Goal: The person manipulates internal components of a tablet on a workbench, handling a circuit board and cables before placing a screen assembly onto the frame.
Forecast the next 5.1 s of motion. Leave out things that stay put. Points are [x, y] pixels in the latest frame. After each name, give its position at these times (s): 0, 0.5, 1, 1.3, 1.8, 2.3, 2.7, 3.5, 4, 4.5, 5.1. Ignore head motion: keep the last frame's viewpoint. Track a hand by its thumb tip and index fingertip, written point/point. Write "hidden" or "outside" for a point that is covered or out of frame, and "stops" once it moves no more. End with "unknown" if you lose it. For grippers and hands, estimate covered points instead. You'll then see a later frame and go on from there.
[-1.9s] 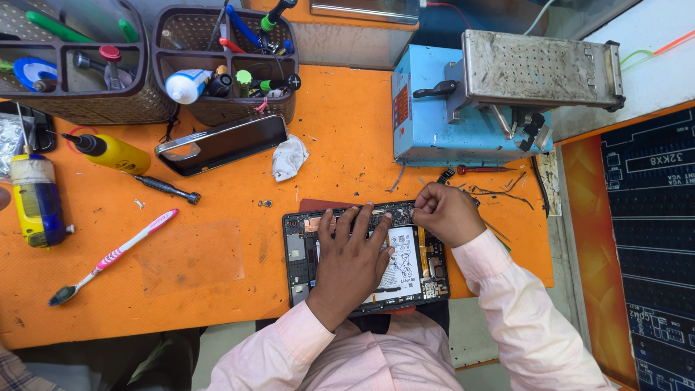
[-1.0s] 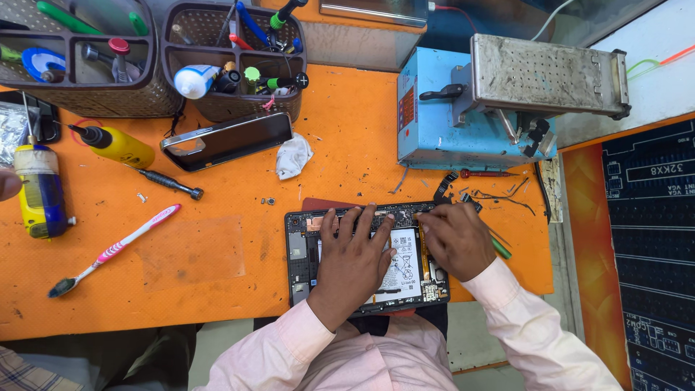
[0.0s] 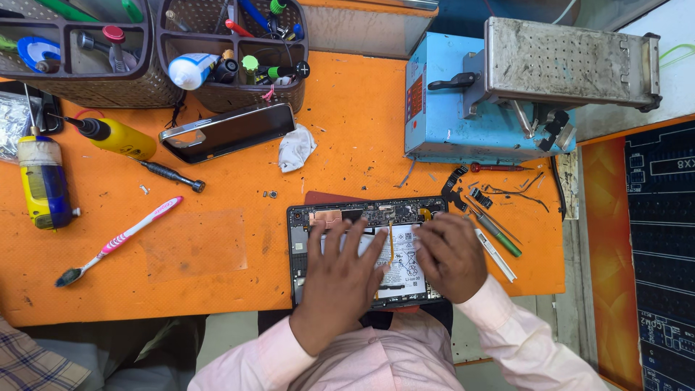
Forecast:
left hand: [385, 264]/[381, 227] [396, 284]/[385, 240] [398, 284]/[386, 241] [397, 283]/[385, 241] [396, 288]/[384, 243] [348, 275]/[334, 240] [318, 274]/[304, 244] [308, 240]/[299, 221] [306, 235]/[299, 221] [308, 235]/[299, 222] [311, 239]/[298, 216]
right hand: [416, 243]/[415, 224] [401, 234]/[396, 219] [401, 237]/[394, 222] [402, 237]/[394, 221] [412, 233]/[407, 217] [402, 247]/[402, 226] [390, 240]/[391, 223] [422, 260]/[411, 246] [449, 225]/[438, 216] [446, 213]/[440, 204] [435, 209]/[434, 196]

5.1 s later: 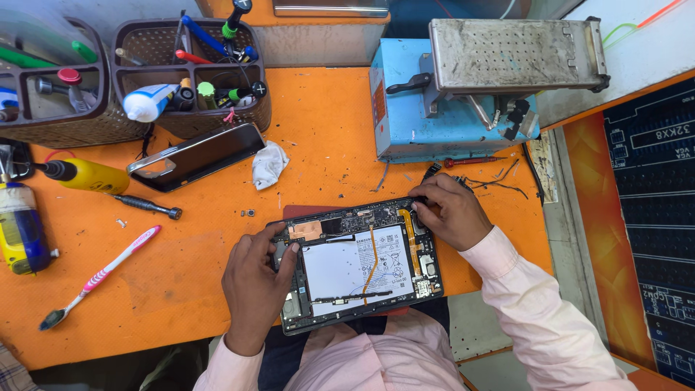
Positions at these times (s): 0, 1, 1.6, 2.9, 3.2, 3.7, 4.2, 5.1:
long black circuit board with copper shield: [351, 220] [347, 221] [344, 224] [340, 228] [339, 227] [337, 227] [338, 225] [339, 220]
right hand: [415, 207]/[413, 194] [399, 211]/[400, 204] [402, 211]/[405, 200] [357, 236]/[355, 220] [355, 235]/[353, 218] [355, 235]/[351, 216] [356, 235]/[353, 214] [359, 234]/[354, 208]

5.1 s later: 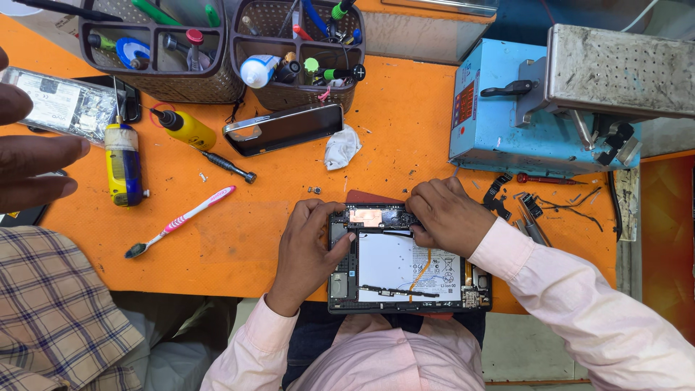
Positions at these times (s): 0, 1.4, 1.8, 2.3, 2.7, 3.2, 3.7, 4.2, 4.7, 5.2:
long black circuit board with copper shield: [400, 217] [408, 212] [407, 214] [409, 215] [410, 217] [408, 217] [407, 217] [408, 216] [404, 215] [413, 195]
left hand: [352, 238]/[341, 208] [344, 230]/[348, 221] [346, 230]/[346, 223] [348, 230]/[347, 223] [348, 231]/[346, 223] [345, 233]/[346, 223] [346, 232]/[345, 224] [347, 231]/[345, 222] [342, 231]/[335, 216] [309, 204]/[329, 192]
right hand: [415, 235]/[415, 208] [477, 221]/[479, 208] [482, 225]/[479, 214] [481, 224]/[483, 211] [478, 228]/[481, 215] [457, 224]/[460, 217] [457, 221]/[459, 214] [463, 230]/[463, 222] [444, 230]/[444, 219] [475, 218]/[475, 216]

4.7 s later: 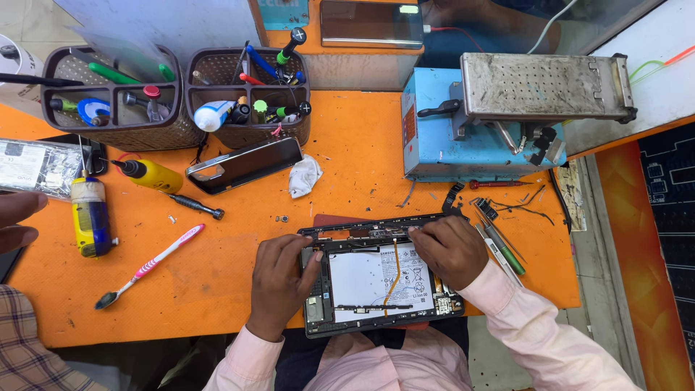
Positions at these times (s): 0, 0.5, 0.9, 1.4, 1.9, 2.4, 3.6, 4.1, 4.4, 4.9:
long black circuit board with copper shield: [375, 232] [378, 212] [355, 219] [371, 231] [454, 215] [466, 223] [440, 207] [406, 192] [425, 176] [423, 173]
left hand: [317, 254]/[308, 241] [281, 232]/[301, 218] [287, 225]/[294, 204] [312, 231]/[318, 215] [372, 233]/[371, 208] [377, 226]/[375, 208] [432, 243]/[431, 238] [440, 256]/[442, 247] [439, 259]/[443, 245] [441, 269]/[444, 247]
right hand: [415, 242]/[412, 232] [439, 227]/[436, 225] [417, 228]/[413, 210] [421, 232]/[416, 215] [479, 254]/[481, 221] [493, 263]/[496, 233] [490, 224]/[484, 208] [455, 204]/[445, 194] [454, 201]/[446, 192] [442, 197]/[435, 188]

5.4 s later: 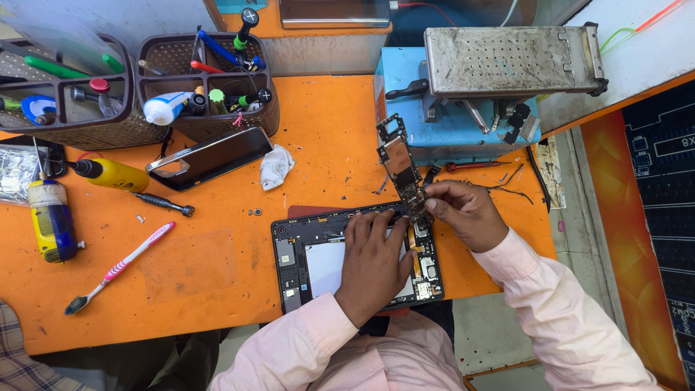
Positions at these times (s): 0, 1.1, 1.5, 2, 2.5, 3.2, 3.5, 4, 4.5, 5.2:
long black circuit board with copper shield: [404, 176] [393, 192] [379, 210] [367, 222] [359, 229] [355, 230] [349, 232] [346, 230] stops
left hand: [412, 253]/[404, 218] [418, 269]/[410, 231] [422, 275]/[407, 234] [419, 279]/[405, 234] [308, 253]/[302, 228] [296, 251]/[291, 228] [284, 252]/[280, 231] [291, 251]/[279, 229] stops
right hand: [430, 205]/[423, 195] [426, 219]/[423, 191] [421, 229]/[411, 199] [414, 231]/[398, 203] [411, 239]/[392, 210] [407, 240]/[389, 214] [404, 239]/[385, 214] [399, 240]/[381, 213] [397, 241]/[381, 213] [393, 240]/[378, 214]

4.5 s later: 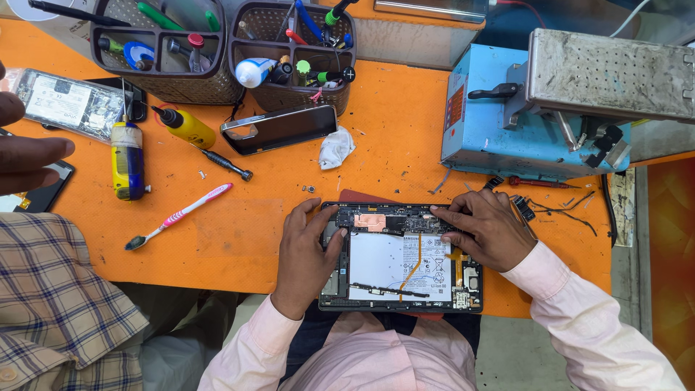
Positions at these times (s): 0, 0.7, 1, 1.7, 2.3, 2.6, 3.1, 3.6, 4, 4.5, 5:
thin orange flex cable: [419, 261] [419, 261] [419, 261] [419, 261] [419, 261] [419, 261] [419, 261] [419, 261] [419, 261] [419, 261] [437, 260]
left hand: [342, 234]/[333, 207] [341, 231]/[332, 207] [339, 232]/[332, 209] [335, 227]/[328, 208] [333, 227]/[326, 209] [332, 225]/[325, 210] [334, 223]/[327, 210] [332, 222]/[325, 209] [333, 225]/[326, 208] [398, 266]/[398, 251] [409, 277]/[415, 253]
right hand: [446, 243]/[435, 211] [443, 241]/[432, 212] [441, 243]/[430, 213] [437, 243]/[427, 215] [434, 239]/[426, 215] [434, 238]/[427, 214] [444, 235]/[442, 212] [449, 234]/[448, 209] [458, 232]/[460, 209] [447, 274]/[442, 264] [435, 292]/[421, 267]

